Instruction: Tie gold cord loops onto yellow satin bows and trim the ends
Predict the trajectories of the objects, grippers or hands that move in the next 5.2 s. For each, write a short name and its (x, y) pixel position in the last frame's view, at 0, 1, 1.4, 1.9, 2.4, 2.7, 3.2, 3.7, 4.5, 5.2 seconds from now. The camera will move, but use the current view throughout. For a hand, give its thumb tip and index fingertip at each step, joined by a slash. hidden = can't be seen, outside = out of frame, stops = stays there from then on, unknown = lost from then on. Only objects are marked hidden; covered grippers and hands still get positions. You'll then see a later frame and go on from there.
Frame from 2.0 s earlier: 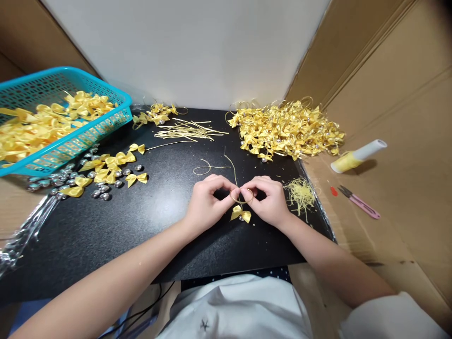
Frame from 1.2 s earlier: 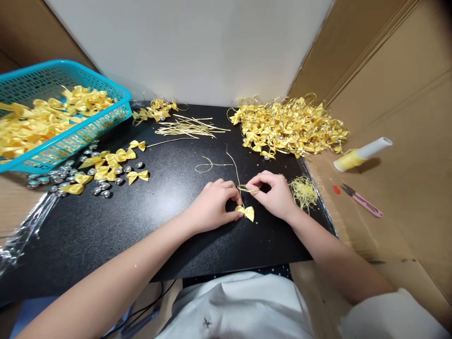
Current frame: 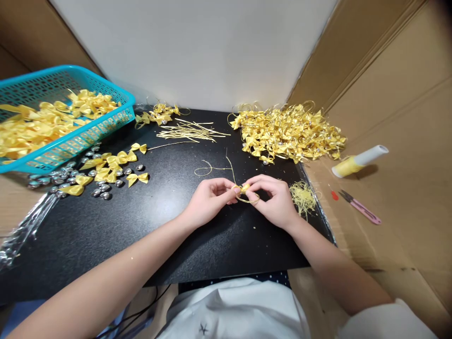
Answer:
yellow satin bow with bell: (242, 189) (239, 190) (239, 192) (238, 189) (234, 188) (233, 184) (225, 175) (215, 163) (212, 168) (218, 172)
gold cord: (242, 198) (241, 198) (237, 194) (235, 191) (237, 190) (240, 191) (243, 189) (243, 173) (251, 175) (231, 177)
left hand: (244, 191)/(239, 197) (243, 195)/(233, 198) (238, 197)/(235, 203) (239, 195)/(235, 200) (236, 191)/(233, 195) (233, 187)/(229, 191) (225, 177)/(222, 182) (215, 163)/(211, 165) (215, 165)/(209, 169) (221, 171)/(215, 172)
right hand: (249, 192)/(247, 198) (247, 202)/(251, 196) (241, 193)/(239, 193) (245, 188)/(245, 195) (243, 193)/(248, 204) (240, 202)/(257, 207) (268, 211)/(274, 215) (269, 182)/(271, 186) (294, 182)/(286, 184) (271, 199)/(262, 170)

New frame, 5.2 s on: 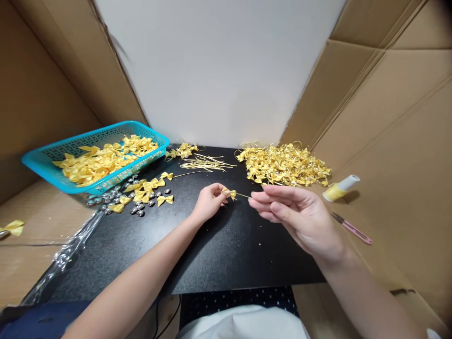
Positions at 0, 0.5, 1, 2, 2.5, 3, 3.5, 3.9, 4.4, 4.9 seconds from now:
yellow satin bow with bell: (230, 194) (227, 188) (231, 203) (246, 226) (247, 218) (241, 200) stops
gold cord: (242, 196) (233, 219) (245, 215) (254, 204) (255, 196) (240, 196) stops
left hand: (232, 193)/(227, 194) (229, 186)/(225, 190) (234, 203)/(232, 203) (248, 226)/(244, 226) (249, 217)/(242, 220) (244, 200)/(238, 205) (243, 200)/(240, 203) (244, 202)/(241, 205) stops
right hand: (268, 202)/(263, 187) (236, 252)/(233, 254) (251, 213)/(253, 215) (256, 184)/(255, 186) (267, 162)/(267, 165) (248, 209)/(247, 212) (251, 209)/(249, 213) stops

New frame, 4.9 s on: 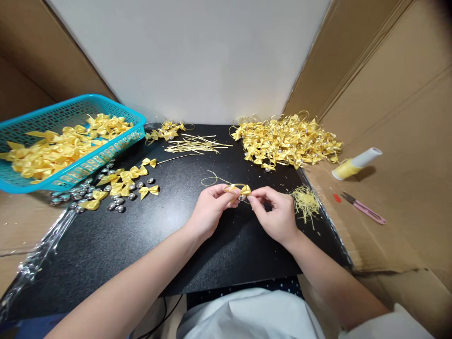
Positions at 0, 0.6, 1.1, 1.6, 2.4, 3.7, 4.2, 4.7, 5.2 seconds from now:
gold cord: (239, 186) (239, 186) (237, 186) (237, 186) (237, 187) (237, 189) (240, 201) stops

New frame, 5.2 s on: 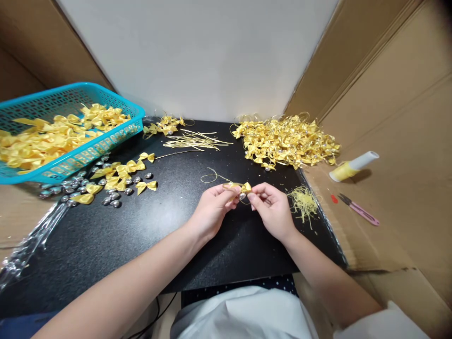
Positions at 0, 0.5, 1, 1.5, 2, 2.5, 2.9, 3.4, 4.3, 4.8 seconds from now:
gold cord: (244, 201) (244, 201) (244, 201) (244, 201) (238, 187) (235, 186) (234, 189) (234, 188) (234, 185) (230, 183)

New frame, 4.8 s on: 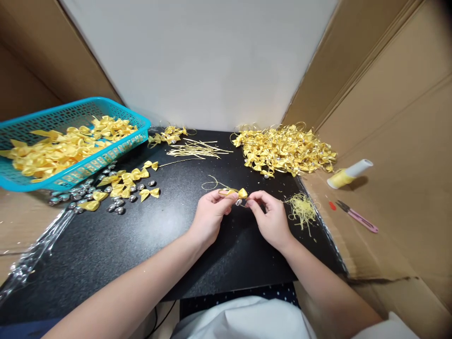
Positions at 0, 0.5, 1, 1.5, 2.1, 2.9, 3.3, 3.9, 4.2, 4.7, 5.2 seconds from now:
yellow satin bow with bell: (239, 194) (239, 196) (239, 194) (239, 193) (244, 202) (247, 201) (248, 201) stops
gold cord: (230, 190) (236, 198) (255, 199) (283, 184) (276, 193) (242, 189) (240, 186) stops
left hand: (240, 195)/(234, 202) (243, 200)/(237, 202) (241, 196)/(237, 202) (241, 193)/(236, 199) (244, 203)/(237, 205) (253, 208)/(247, 203) (249, 205)/(246, 202) (251, 205)/(246, 204) (248, 201)/(245, 201) stops
right hand: (248, 201)/(246, 204) (248, 204)/(244, 199) (271, 200)/(265, 204) (356, 169)/(349, 173) (323, 163)/(325, 164) (256, 207)/(252, 207) (257, 210)/(254, 215) stops

